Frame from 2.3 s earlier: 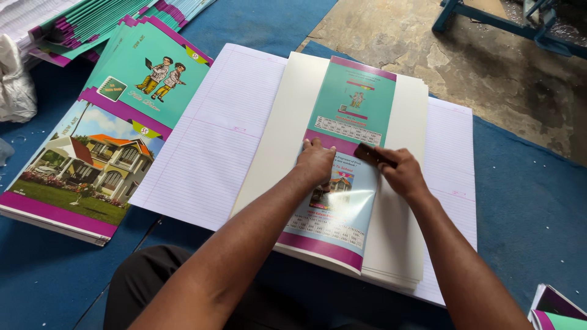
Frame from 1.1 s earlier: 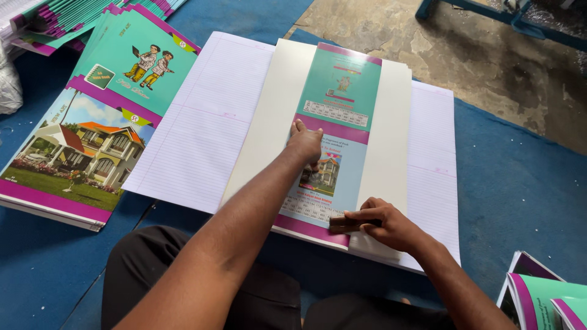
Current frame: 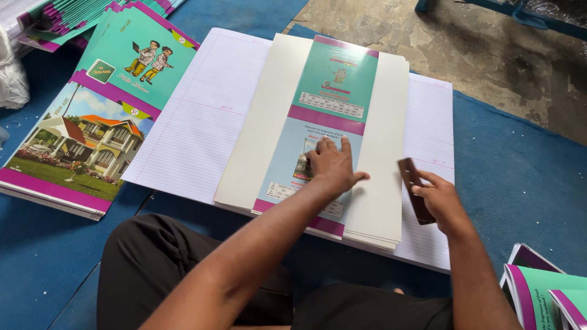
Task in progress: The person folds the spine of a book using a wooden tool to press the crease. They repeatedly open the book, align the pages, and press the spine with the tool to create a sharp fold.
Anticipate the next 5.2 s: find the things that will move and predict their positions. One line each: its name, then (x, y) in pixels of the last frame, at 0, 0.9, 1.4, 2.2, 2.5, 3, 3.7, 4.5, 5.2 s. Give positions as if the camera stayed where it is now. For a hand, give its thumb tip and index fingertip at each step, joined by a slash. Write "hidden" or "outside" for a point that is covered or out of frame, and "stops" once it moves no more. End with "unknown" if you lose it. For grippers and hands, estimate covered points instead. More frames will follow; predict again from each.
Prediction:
printed book cover sheet with white inside: (321, 136) (300, 115) (259, 101) (148, 95) (112, 99) (102, 110) (107, 106) stops
printed book cover sheet with white inside: (378, 156) (378, 156) (378, 156) (378, 156) (378, 156) (378, 156) (378, 156) (317, 127) (343, 134)
left hand: (366, 179)/(343, 138) (329, 134)/(323, 127) (258, 78)/(254, 74) (97, 84)/(96, 76) (59, 99)/(60, 88) (62, 112)/(55, 98) (165, 112)/(159, 102) (265, 147)/(249, 128) (279, 136)/(268, 127)
right hand: (416, 190)/(417, 173) (403, 185)/(414, 172) (399, 188)/(407, 175) (404, 193)/(413, 179) (404, 194)/(414, 181) (406, 191)/(416, 179) (400, 186)/(422, 180) (414, 171)/(422, 166) (433, 179)/(442, 168)

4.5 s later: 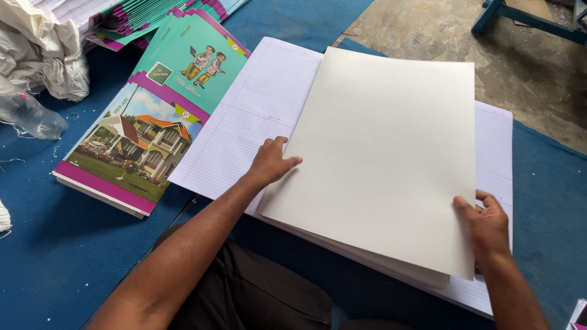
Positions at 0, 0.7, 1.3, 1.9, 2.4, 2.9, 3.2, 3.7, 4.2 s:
printed book cover sheet with white inside: (376, 156) (392, 160) (403, 176) (394, 160) (396, 139) (376, 142) (377, 138) (372, 151) (372, 152)
left hand: (300, 161)/(284, 141) (314, 151)/(302, 141) (319, 158)/(312, 161) (333, 159)/(327, 157) (335, 148)/(328, 152) (355, 138)/(329, 154) (355, 138)/(330, 150) (339, 152)/(323, 145) (330, 150)/(327, 146)
right hand: (458, 200)/(465, 195) (477, 210)/(487, 198) (498, 209)/(507, 197) (465, 166)/(466, 153) (378, 165)/(375, 143) (361, 159)/(361, 141) (382, 140)/(408, 111) (367, 151)/(393, 121) (364, 152)/(390, 124)

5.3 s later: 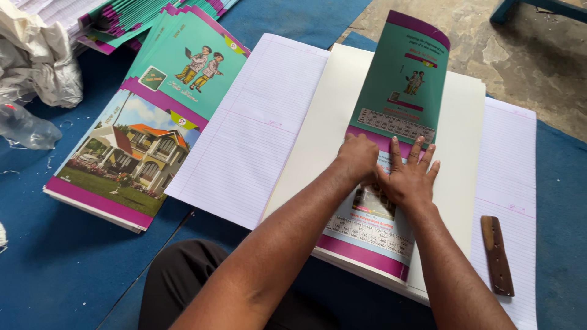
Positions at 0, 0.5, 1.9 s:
brown wooden creasing tool: (497, 255) (497, 255) (442, 181)
left hand: (369, 185)/(365, 164) (369, 192)/(377, 156) (364, 192)/(376, 157)
right hand: (374, 166)/(394, 139) (406, 162)/(412, 145) (441, 188)/(436, 165)

